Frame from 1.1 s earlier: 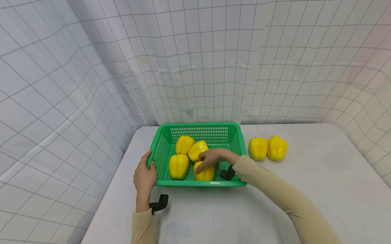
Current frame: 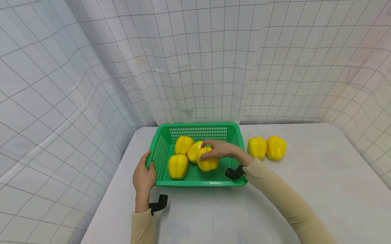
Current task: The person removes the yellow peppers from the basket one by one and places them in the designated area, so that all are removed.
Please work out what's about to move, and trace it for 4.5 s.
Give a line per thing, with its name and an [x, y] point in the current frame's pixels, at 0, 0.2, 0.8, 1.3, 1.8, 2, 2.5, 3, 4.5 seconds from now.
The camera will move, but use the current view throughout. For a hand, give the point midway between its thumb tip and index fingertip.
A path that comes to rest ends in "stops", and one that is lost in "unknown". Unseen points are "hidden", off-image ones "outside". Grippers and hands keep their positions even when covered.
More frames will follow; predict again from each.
yellow bell pepper: [207, 159] [208, 156] [211, 152] [215, 147] [222, 143] [227, 142] [242, 139] [263, 136] [299, 139]
right hand: [194, 154] [195, 152] [200, 147] [205, 142] [214, 136] [218, 134] [234, 131] [257, 128] [296, 132]

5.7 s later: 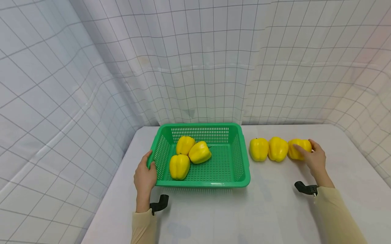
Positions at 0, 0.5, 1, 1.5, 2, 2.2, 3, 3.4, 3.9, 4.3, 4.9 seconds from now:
right hand: [298, 142] [296, 142] [297, 142] [298, 142] [300, 136] [294, 132] [240, 130] [218, 136] [200, 142] [195, 147] [192, 146]

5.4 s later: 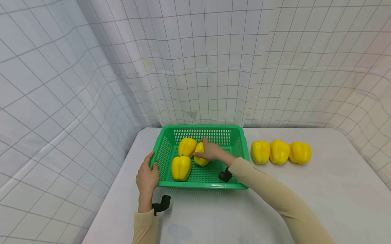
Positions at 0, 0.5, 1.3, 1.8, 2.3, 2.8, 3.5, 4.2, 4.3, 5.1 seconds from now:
yellow bell pepper: [202, 155] [203, 155] [204, 156] [205, 156] [207, 156] [208, 152] [213, 146] [226, 143] [228, 141] [261, 139]
right hand: [192, 147] [190, 147] [192, 149] [192, 150] [194, 150] [197, 145] [203, 139] [216, 135] [219, 135] [255, 133]

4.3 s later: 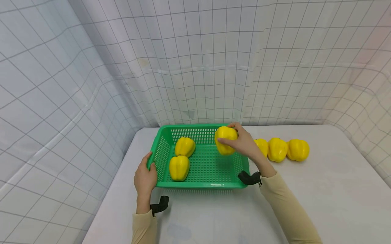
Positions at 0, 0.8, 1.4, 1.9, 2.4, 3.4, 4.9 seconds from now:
yellow bell pepper: [226, 140] [259, 137] [281, 138] [298, 138] [313, 139] [321, 148] [320, 152]
right hand: [217, 134] [253, 131] [275, 131] [295, 133] [308, 133] [316, 141] [317, 147]

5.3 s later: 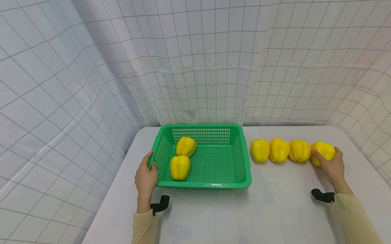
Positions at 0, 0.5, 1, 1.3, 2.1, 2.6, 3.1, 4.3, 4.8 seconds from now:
right hand: [320, 150] [319, 150] [318, 151] [320, 151] [318, 143] [295, 136] [267, 139] [228, 143] [211, 145]

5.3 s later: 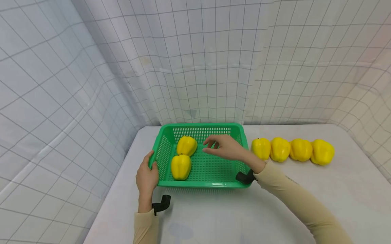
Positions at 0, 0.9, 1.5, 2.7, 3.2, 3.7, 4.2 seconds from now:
yellow bell pepper: [181, 167] [181, 167] [181, 167] [183, 169] [187, 168] [189, 164] [190, 157]
right hand: [198, 149] [180, 156] [174, 160] [175, 163] [178, 162] [179, 157] [179, 151]

